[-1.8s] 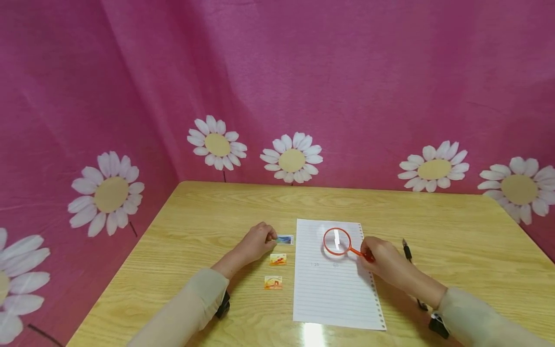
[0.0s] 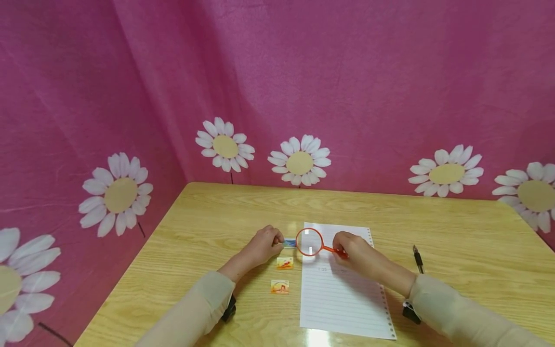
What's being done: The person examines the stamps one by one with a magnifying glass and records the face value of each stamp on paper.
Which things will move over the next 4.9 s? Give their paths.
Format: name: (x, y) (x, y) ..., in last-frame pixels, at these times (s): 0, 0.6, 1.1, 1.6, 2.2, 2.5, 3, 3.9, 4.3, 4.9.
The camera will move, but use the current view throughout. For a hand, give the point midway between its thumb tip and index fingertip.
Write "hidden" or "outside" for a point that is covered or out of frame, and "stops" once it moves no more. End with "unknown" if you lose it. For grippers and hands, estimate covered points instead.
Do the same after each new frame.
orange magnifying glass: (317, 245) (310, 245) (310, 244) (310, 245) (313, 245) (318, 245) (331, 246) (361, 249) (374, 251) (391, 255)
right hand: (336, 249) (330, 248) (330, 248) (330, 248) (334, 248) (338, 248) (351, 250) (381, 256) (394, 259) (410, 264)

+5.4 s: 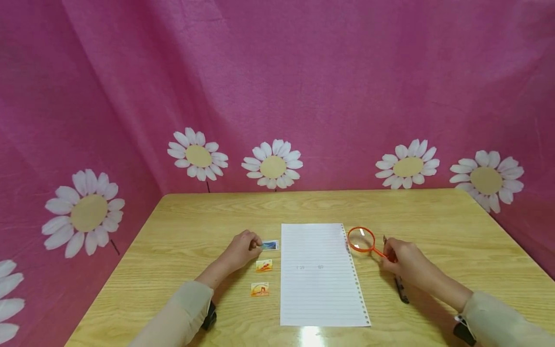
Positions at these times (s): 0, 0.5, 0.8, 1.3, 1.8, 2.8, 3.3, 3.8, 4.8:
black pen: (400, 285) (400, 285) (400, 285) (400, 285) (400, 285) (400, 285) (400, 285) (399, 272) (405, 267)
left hand: (265, 245) (265, 245) (265, 245) (265, 245) (264, 245) (273, 252) (283, 271) (290, 295) (291, 304)
right hand: (383, 254) (382, 253) (383, 254) (381, 261) (373, 268) (375, 253) (380, 244) (385, 240) (387, 239)

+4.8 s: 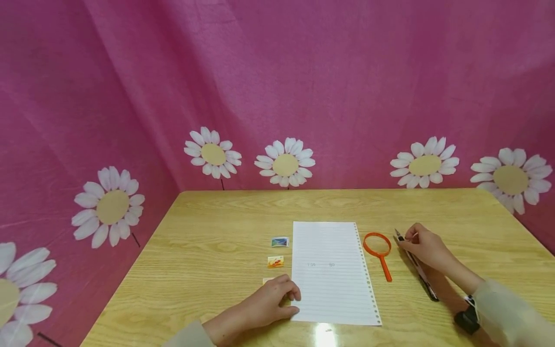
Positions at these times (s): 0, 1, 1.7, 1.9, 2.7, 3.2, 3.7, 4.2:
black pen: (417, 266) (425, 263) (432, 231) (434, 220) (419, 249) (397, 248) (379, 249) (375, 249)
right hand: (402, 239) (416, 240) (408, 232) (405, 232) (382, 251) (370, 253) (357, 255) (354, 256)

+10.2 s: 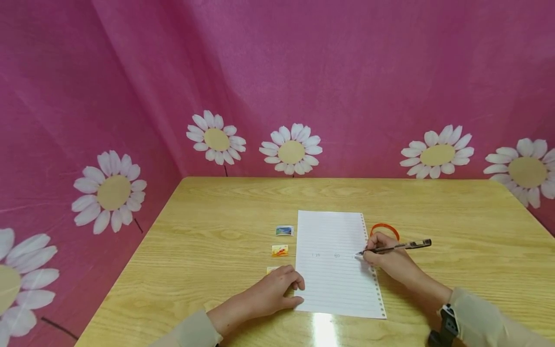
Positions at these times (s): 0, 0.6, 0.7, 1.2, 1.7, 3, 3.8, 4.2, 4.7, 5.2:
black pen: (395, 248) (405, 249) (408, 248) (423, 248) (442, 249) (468, 246) (468, 249) (444, 253) (435, 240) hidden
right hand: (365, 250) (371, 245) (373, 244) (385, 243) (402, 242) (425, 234) (432, 231) (440, 226) (443, 217) unknown

